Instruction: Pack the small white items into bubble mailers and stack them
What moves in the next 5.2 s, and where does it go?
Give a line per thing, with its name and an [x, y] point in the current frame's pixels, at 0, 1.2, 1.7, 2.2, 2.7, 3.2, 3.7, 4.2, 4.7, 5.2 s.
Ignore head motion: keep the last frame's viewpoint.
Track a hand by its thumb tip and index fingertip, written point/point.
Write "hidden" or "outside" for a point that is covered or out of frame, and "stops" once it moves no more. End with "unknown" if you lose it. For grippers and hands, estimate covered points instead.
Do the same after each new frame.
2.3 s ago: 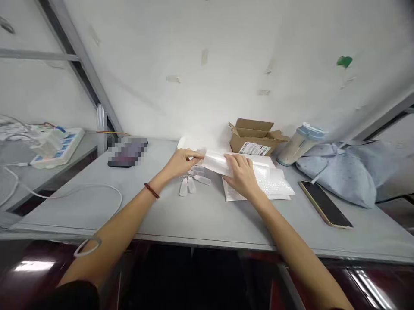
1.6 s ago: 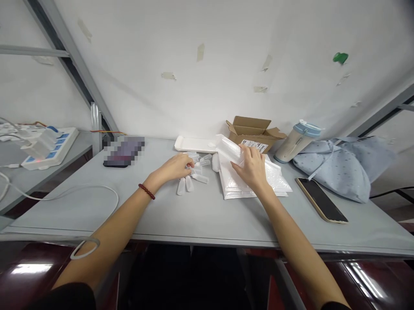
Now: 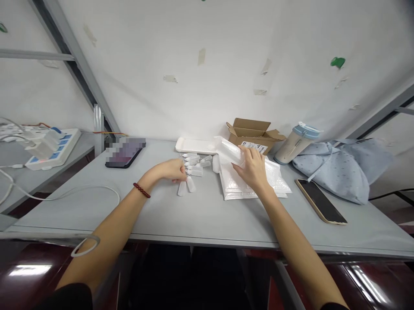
white bubble mailer: [241, 162] [225, 167] [229, 165] [218, 161] [220, 164] [230, 167] [236, 165] [251, 158] [263, 156] [256, 162]
left hand: [186, 181]/[181, 180] [201, 158]/[203, 159] [196, 162]/[203, 162] [192, 152]/[192, 148] [199, 156]/[196, 163] [201, 157]/[197, 167] [202, 166]/[210, 164] [213, 166]/[213, 172] [229, 162]/[228, 165] [182, 143]/[184, 142]
right hand: [236, 162]/[237, 148] [223, 172]/[219, 157] [223, 173]/[218, 158] [223, 170]/[220, 155] [229, 170]/[220, 155] [222, 170]/[213, 159] [221, 169]/[213, 165] [223, 164]/[219, 156] [234, 158]/[235, 146] [232, 163]/[236, 156]

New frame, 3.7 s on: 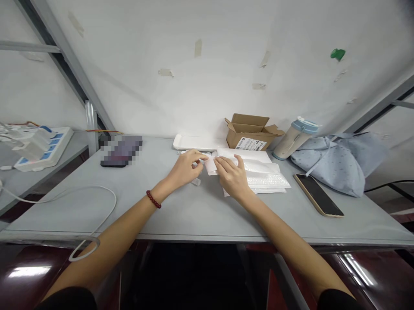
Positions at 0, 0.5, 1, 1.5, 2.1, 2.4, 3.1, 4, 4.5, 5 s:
white bubble mailer: [239, 163] [257, 154] [267, 152] [257, 158] [253, 160] [253, 160] [253, 160] [253, 160] hidden hidden
white bubble mailer: [199, 141] [199, 141] [199, 141] [199, 141] [200, 143] [200, 143] [184, 122] [229, 154] [240, 157] [242, 163]
left hand: [201, 164]/[209, 161] [212, 163]/[212, 169] [228, 159]/[226, 162] [180, 141]/[181, 139] [174, 144]/[174, 143] [177, 144]/[177, 146] [148, 120]/[144, 123] [199, 151]/[197, 153] [212, 154]/[208, 151] [210, 158]/[206, 157]
right hand: [220, 166]/[212, 162] [222, 161]/[218, 153] [233, 154]/[234, 142] [230, 160]/[235, 153] [230, 160]/[235, 153] [231, 160]/[235, 153] [224, 160]/[226, 148] [233, 162]/[223, 147] [218, 169]/[217, 145] [220, 170]/[215, 149]

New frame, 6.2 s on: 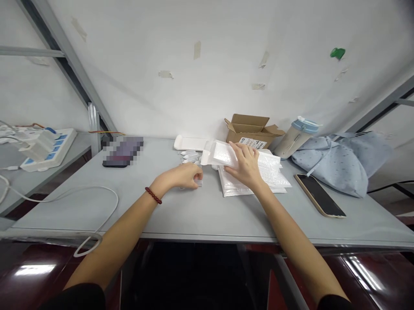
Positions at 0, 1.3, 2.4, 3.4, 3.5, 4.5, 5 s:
small white plastic item: [197, 181] [207, 154] hidden hidden hidden hidden hidden
left hand: [196, 185]/[200, 183] [207, 159]/[209, 152] [198, 145]/[190, 142] [208, 152]/[212, 157] unknown
right hand: [227, 164]/[229, 143] [221, 166]/[227, 141] [223, 164]/[230, 140] [221, 166]/[228, 141] [222, 165]/[226, 143] [226, 162]/[218, 156] [220, 164]/[220, 163]

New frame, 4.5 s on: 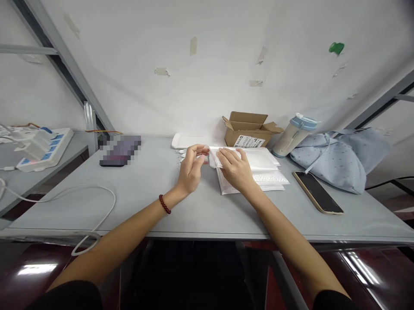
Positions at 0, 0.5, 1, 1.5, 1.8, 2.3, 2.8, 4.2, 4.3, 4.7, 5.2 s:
white bubble mailer: [245, 158] [245, 158] [244, 158] [237, 161] [248, 160] [251, 160] [256, 162] stops
white bubble mailer: [197, 140] [197, 140] [197, 140] [197, 140] [197, 140] [197, 140] [199, 141] [198, 145] [203, 146] [208, 152] [222, 159]
left hand: [203, 157]/[207, 150] [211, 164]/[218, 158] [215, 163]/[215, 168] [217, 160]/[211, 164] [218, 166]/[220, 160] [199, 150]/[202, 149] [193, 148]/[193, 149] [195, 153]/[198, 157] [201, 157]/[204, 162] [192, 148]/[191, 147] [196, 157]/[197, 152]
right hand: [223, 160]/[216, 154] [218, 162]/[217, 161] [218, 162]/[216, 157] [209, 180]/[213, 156] [214, 179]/[220, 159] [221, 175]/[224, 158] [224, 177]/[224, 160] [225, 159]/[228, 141] [226, 157]/[221, 142] [227, 160]/[216, 157] [220, 169]/[213, 156]

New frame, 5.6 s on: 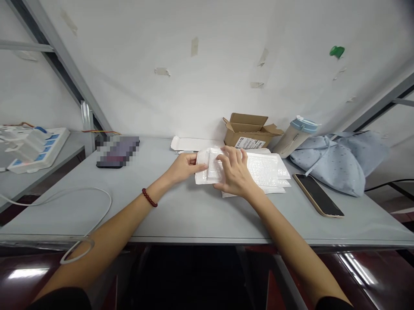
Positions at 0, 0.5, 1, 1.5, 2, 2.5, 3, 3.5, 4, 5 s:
white bubble mailer: [233, 168] [236, 166] [240, 165] [240, 164] [236, 169] [239, 168] [249, 163] [247, 164] [237, 170] [238, 171]
small white plastic item: [192, 167] [192, 167] [191, 167] [188, 151] [202, 160] hidden hidden hidden hidden hidden
small white plastic item: hidden hidden [189, 162] [189, 162] [190, 161] [191, 161] [192, 161] [194, 155] [203, 158] hidden
left hand: [211, 167]/[209, 165] [193, 153]/[190, 157] [183, 169]/[182, 173] [179, 150]/[178, 151] [200, 160]/[199, 160] [200, 157]/[203, 156] [192, 161]/[192, 158] [188, 151]/[187, 153] [202, 158]/[201, 161] [203, 166]/[208, 165]
right hand: [213, 181]/[215, 160] [220, 173]/[222, 156] [222, 167]/[226, 153] [222, 166]/[226, 153] [217, 174]/[217, 160] [220, 168]/[220, 157] [229, 160]/[234, 148] [228, 162]/[231, 149] [216, 173]/[216, 160] [216, 173]/[215, 159]

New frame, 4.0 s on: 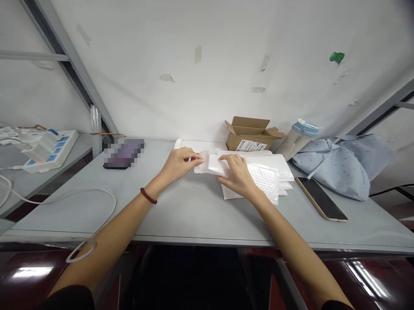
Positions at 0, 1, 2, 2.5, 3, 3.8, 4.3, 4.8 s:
white bubble mailer: [239, 172] [239, 173] [234, 174] [230, 169] [243, 163] [247, 162] [268, 152] [251, 151]
left hand: [204, 160]/[203, 163] [205, 168]/[210, 167] [210, 178]/[205, 175] [213, 166]/[212, 163] [204, 152]/[208, 157] [212, 161]/[222, 160] [239, 152]/[238, 151] [231, 152]/[228, 150]
right hand: [218, 175]/[218, 162] [218, 175]/[217, 161] [215, 180]/[211, 167] [219, 172]/[209, 161] [232, 163]/[219, 158] [229, 162]/[221, 159] [252, 148]/[253, 140] [246, 153]/[244, 150]

